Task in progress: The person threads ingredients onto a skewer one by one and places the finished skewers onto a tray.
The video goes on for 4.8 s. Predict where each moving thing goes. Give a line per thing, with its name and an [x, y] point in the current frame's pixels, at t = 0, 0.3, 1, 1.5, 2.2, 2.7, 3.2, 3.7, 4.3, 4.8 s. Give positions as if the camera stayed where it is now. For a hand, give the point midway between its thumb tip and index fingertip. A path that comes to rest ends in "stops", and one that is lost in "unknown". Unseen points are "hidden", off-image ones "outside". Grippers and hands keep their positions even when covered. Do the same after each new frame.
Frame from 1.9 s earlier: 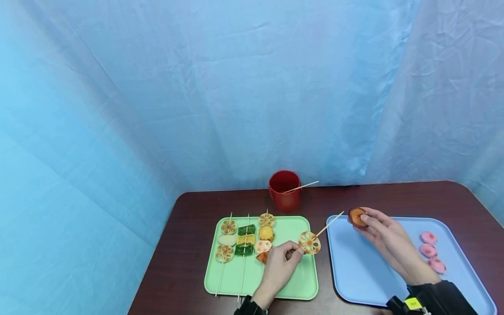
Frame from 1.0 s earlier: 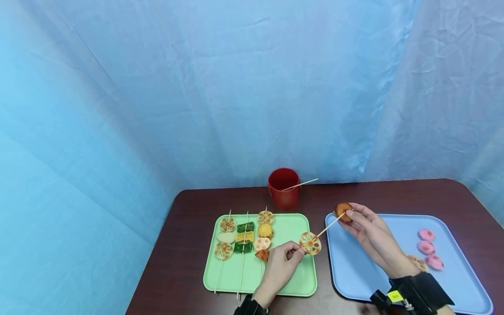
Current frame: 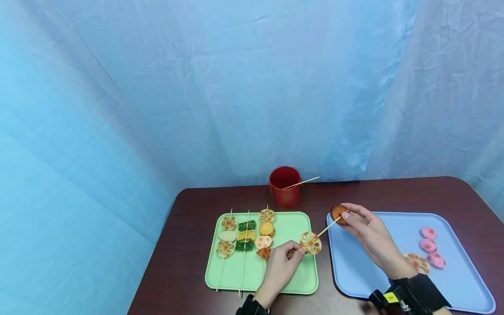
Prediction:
wooden skewer: [319, 234] [319, 234] [320, 234] [321, 234] [314, 232] [312, 232] stops
brown mushroom: [339, 214] [335, 216] [325, 225] [325, 226] [321, 224] [319, 224] [317, 224] stops
lotus root slice: [417, 262] [417, 262] [417, 262] [417, 262] [417, 262] [417, 262] [414, 263] [414, 264] [403, 255] [387, 238]
right hand: [344, 209] [340, 212] [329, 221] [329, 221] [363, 220] [391, 239] [405, 257] [406, 260] [394, 254] [375, 236]

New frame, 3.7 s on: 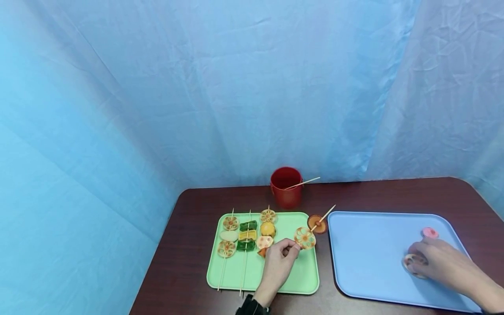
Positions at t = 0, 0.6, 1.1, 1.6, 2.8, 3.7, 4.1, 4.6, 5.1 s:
wooden skewer: [310, 231] [309, 231] [310, 232] [314, 234] stops
lotus root slice: [305, 238] [304, 238] [304, 239] [308, 241] [312, 244] [314, 240] [314, 243] stops
brown mushroom: [317, 224] [315, 224] [316, 225] [321, 227] [326, 231] [327, 228] [330, 226] [327, 229] [322, 230]
lotus root slice: [414, 263] [404, 255] [388, 237] [367, 218] [352, 207] [340, 215] [343, 212] [338, 214] [333, 215]
left hand: [302, 247] [300, 247] [301, 247] [304, 249] [308, 252] [308, 249] [308, 251] [310, 253] [306, 253]
right hand: [407, 260] [395, 254] [376, 236] [364, 210] [351, 201] [342, 208] [344, 206] [341, 209] [335, 211]

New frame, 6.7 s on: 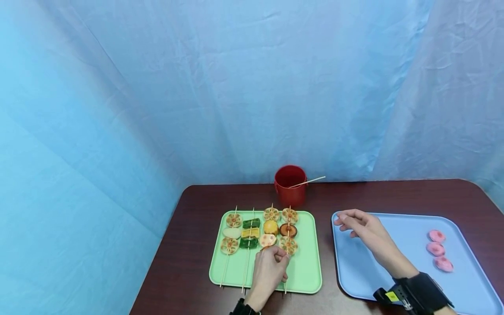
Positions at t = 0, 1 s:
left hand: [291, 256] [289, 221]

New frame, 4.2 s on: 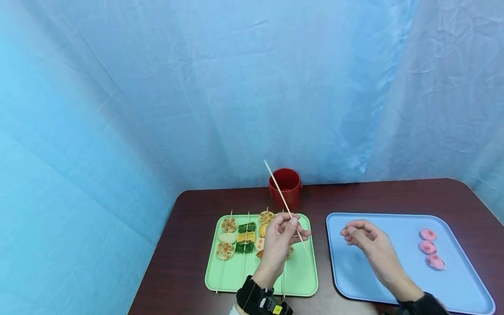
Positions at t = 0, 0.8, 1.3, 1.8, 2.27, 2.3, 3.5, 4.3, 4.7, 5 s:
wooden skewer: [287, 207] [291, 215] [290, 221] [289, 223] [290, 223] [290, 223] [294, 232] [302, 237] [308, 241] [310, 241]
pink shrimp piece: [436, 262] [436, 262] [436, 262] [435, 262] [436, 261] [436, 260] [373, 230] [354, 216] [350, 210] [349, 210]
left hand: [300, 219] [290, 226] [287, 228] [286, 231] [286, 231] [286, 231] [291, 239] [297, 246] [301, 250] [302, 250]
right hand: [348, 226] [403, 231] [428, 247] [430, 257] [430, 257] [430, 256] [374, 223] [357, 211] [354, 208] [354, 207]

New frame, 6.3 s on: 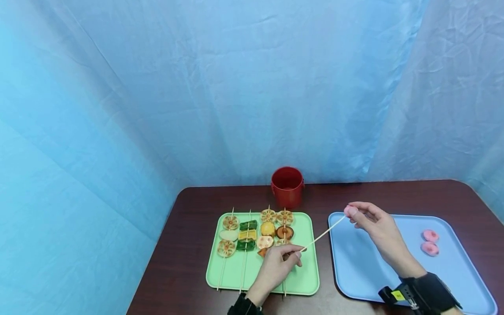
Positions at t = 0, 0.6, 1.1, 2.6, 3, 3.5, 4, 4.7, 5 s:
wooden skewer: [314, 242] [320, 243] [321, 243] [320, 232] [319, 231] [306, 227] [301, 227] stops
pink shrimp piece: [350, 211] [346, 211] [345, 210] [320, 228] [319, 228] [305, 227] [300, 227] stops
left hand: [305, 251] [316, 253] [320, 255] [324, 241] [321, 239] [307, 238] [302, 237] stops
right hand: [351, 207] [346, 208] [345, 208] [320, 223] [322, 221] [376, 215] [428, 233] [431, 246] [432, 246]

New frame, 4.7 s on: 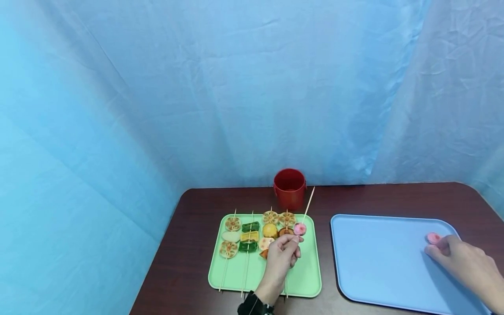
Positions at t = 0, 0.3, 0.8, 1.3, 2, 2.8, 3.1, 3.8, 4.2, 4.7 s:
wooden skewer: [301, 228] [300, 229] [303, 228] [305, 231] [313, 237] [324, 245] stops
pink shrimp piece: [300, 229] [300, 230] [302, 230] [304, 232] [312, 238] [322, 249] [321, 248] stops
pink shrimp piece: [432, 250] [432, 250] [417, 236] [384, 228] [363, 215] [354, 204] [353, 203] [346, 208] [336, 220] [329, 228]
left hand: [302, 239] [302, 239] [304, 240] [307, 242] [313, 248] [320, 257] stops
right hand: [435, 249] [436, 249] [414, 231] [382, 224] [363, 214] [355, 201] [354, 201] [348, 206] [337, 218] [330, 225]

